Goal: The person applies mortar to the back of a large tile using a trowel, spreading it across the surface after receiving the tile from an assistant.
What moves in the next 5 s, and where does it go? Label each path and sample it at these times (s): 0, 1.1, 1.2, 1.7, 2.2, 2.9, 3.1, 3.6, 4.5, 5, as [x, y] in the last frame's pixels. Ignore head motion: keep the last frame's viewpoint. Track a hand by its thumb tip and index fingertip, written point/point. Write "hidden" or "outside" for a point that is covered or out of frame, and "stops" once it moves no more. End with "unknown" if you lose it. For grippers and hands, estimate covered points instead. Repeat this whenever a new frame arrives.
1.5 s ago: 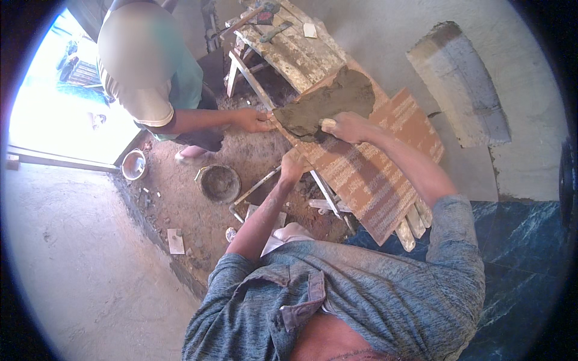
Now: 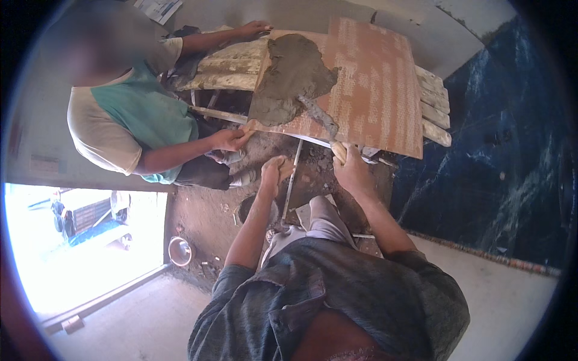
steel trowel with wooden handle: [325, 125] [318, 163] [321, 164] [300, 129] [298, 129] [284, 143] [280, 150] [305, 147] [296, 151] [282, 217]
left hand: [281, 158]/[287, 158] [236, 221]/[241, 223] [237, 221]/[242, 223] [239, 219]/[244, 217] [231, 228]/[237, 223] [232, 222]/[238, 220] [232, 222]/[237, 220] [230, 226]/[235, 225] [244, 239]/[247, 241] [259, 230]/[257, 235]
right hand: [339, 158]/[347, 143] [312, 197]/[326, 191] [312, 193]/[324, 187] [309, 132]/[320, 131] [316, 121]/[317, 130] [293, 147]/[298, 154] [290, 157]/[296, 162] [312, 169]/[315, 168] [310, 192]/[316, 182] [296, 230]/[297, 219]

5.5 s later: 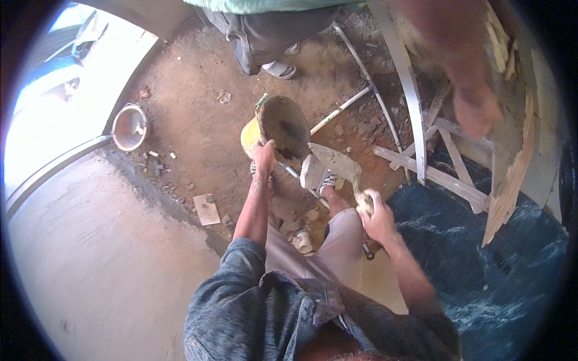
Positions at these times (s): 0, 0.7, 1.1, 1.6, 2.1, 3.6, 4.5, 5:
steel trowel with wooden handle: [345, 173] [327, 227] [328, 244] [434, 254] [517, 211] [501, 226] [509, 194] [507, 202]
mortar bucket with green-yellow handle: [277, 131] [331, 228] [345, 232] [385, 203] [406, 196] [307, 132] [314, 141] [309, 135]
left hand: [269, 143]/[267, 143] [308, 239]/[314, 224] [302, 257]/[311, 240] [337, 225]/[336, 226] [373, 216]/[373, 220] [257, 137]/[257, 136] [265, 141]/[259, 150] [258, 140]/[254, 147]
right hand: [360, 208]/[366, 190] [341, 240]/[334, 228] [344, 267]/[336, 243] [439, 282]/[440, 257] [505, 237]/[515, 225] [500, 243]/[490, 244] [505, 208]/[492, 219] [498, 225]/[491, 227]

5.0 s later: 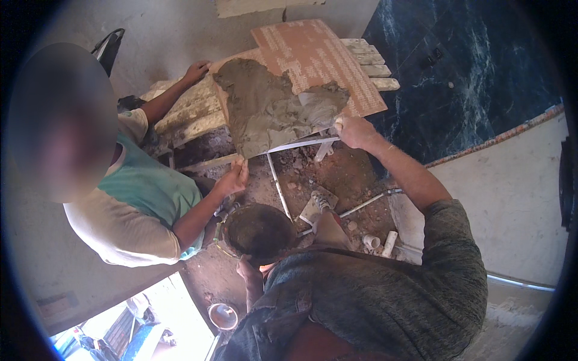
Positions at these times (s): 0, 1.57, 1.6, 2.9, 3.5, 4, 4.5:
steel trowel with wooden handle: [325, 113] [372, 116] [374, 116] [375, 114] [344, 182] [315, 201] [287, 208]
mortar bucket with green-yellow handle: [257, 234] [259, 231] [260, 230] [262, 226] [273, 216] [287, 207] [282, 212]
left hand: [248, 257]/[250, 260] [247, 252]/[247, 258] [247, 252]/[246, 256] [247, 246]/[246, 249] [254, 228]/[253, 232] [267, 220]/[267, 220] [266, 221]/[265, 219]
right hand: [340, 126]/[346, 128] [386, 127]/[394, 130] [387, 126]/[395, 129] [381, 130]/[378, 138] [358, 202]/[362, 196] [329, 196]/[328, 191] [301, 212]/[297, 207]

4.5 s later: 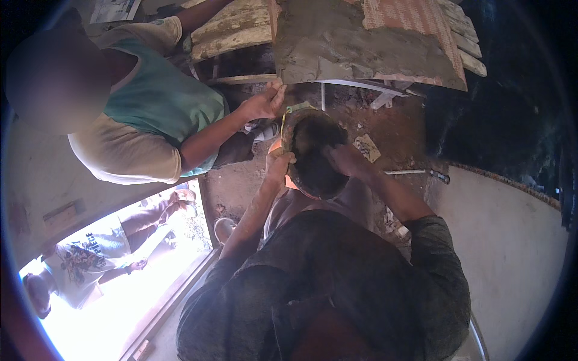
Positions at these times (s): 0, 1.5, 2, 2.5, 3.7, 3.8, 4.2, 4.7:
steel trowel with wooden handle: [321, 149] [324, 165] [348, 145] [445, 69] [454, 45] [454, 45] [456, 41] [449, 46]
mortar bucket with green-yellow handle: [312, 153] [308, 140] [311, 136] [317, 132] [340, 129] stops
left hand: [292, 157]/[291, 155] [278, 147]/[278, 145] [279, 146]/[279, 145] [288, 148]/[287, 148] [319, 151]/[318, 151] stops
right hand: [334, 159]/[332, 151] [344, 175]/[341, 165] [379, 169]/[378, 160] [469, 104]/[466, 93] [477, 73]/[478, 62] [479, 75]/[480, 64] [481, 72]/[482, 59] [472, 64]/[471, 57]

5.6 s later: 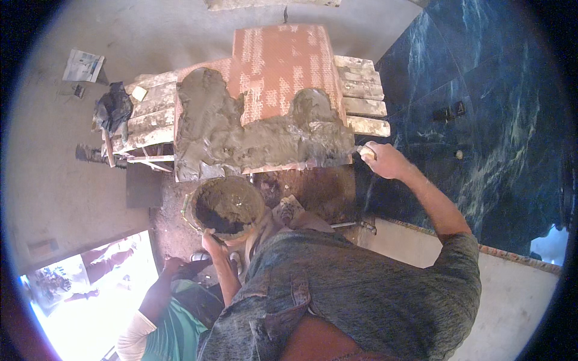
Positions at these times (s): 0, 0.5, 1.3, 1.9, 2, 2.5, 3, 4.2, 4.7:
steel trowel with wooden handle: [343, 146] [347, 153] [321, 141] [320, 125] [319, 127] [250, 140] [170, 202] [148, 196] [149, 190]
mortar bucket with green-yellow handle: [227, 208] [221, 208] [191, 206] [181, 205] [179, 205] [177, 203] [153, 206] [133, 205] [131, 200]
left hand: [212, 230]/[210, 231] [206, 231]/[204, 228] [176, 226]/[176, 223] [165, 217]/[166, 216] [164, 218]/[164, 217] [159, 215]/[160, 215] [139, 213]/[137, 208] [118, 202]/[115, 204] [116, 195]/[115, 184]
right hand: [366, 157]/[368, 150] [366, 163]/[371, 160] [330, 147]/[323, 154] [325, 135]/[330, 132] [322, 133]/[326, 130] [260, 160]/[265, 164] [184, 209]/[181, 198] [162, 201]/[159, 196] [161, 192]/[163, 187]

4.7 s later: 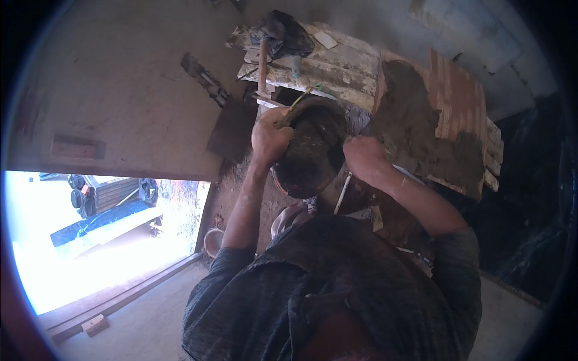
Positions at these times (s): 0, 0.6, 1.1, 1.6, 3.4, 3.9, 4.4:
steel trowel with wooden handle: [332, 147] [309, 173] [340, 140] [313, 160] [456, 117] [469, 116] [457, 123]
mortar bucket with green-yellow handle: [309, 147] [297, 142] [304, 133] [297, 133] [308, 140] [308, 140] [314, 84]
left hand: [286, 130]/[290, 116] [270, 128]/[270, 123] [275, 119]/[275, 114] [281, 118]/[282, 107] [271, 136]/[268, 138] [268, 141]/[263, 141] [267, 70]/[268, 58]
right hand: [355, 158]/[355, 153] [324, 183]/[323, 174] [361, 152]/[359, 142] [324, 171]/[324, 166] [465, 142]/[470, 137] [475, 144]/[482, 136] [466, 147]/[471, 143]

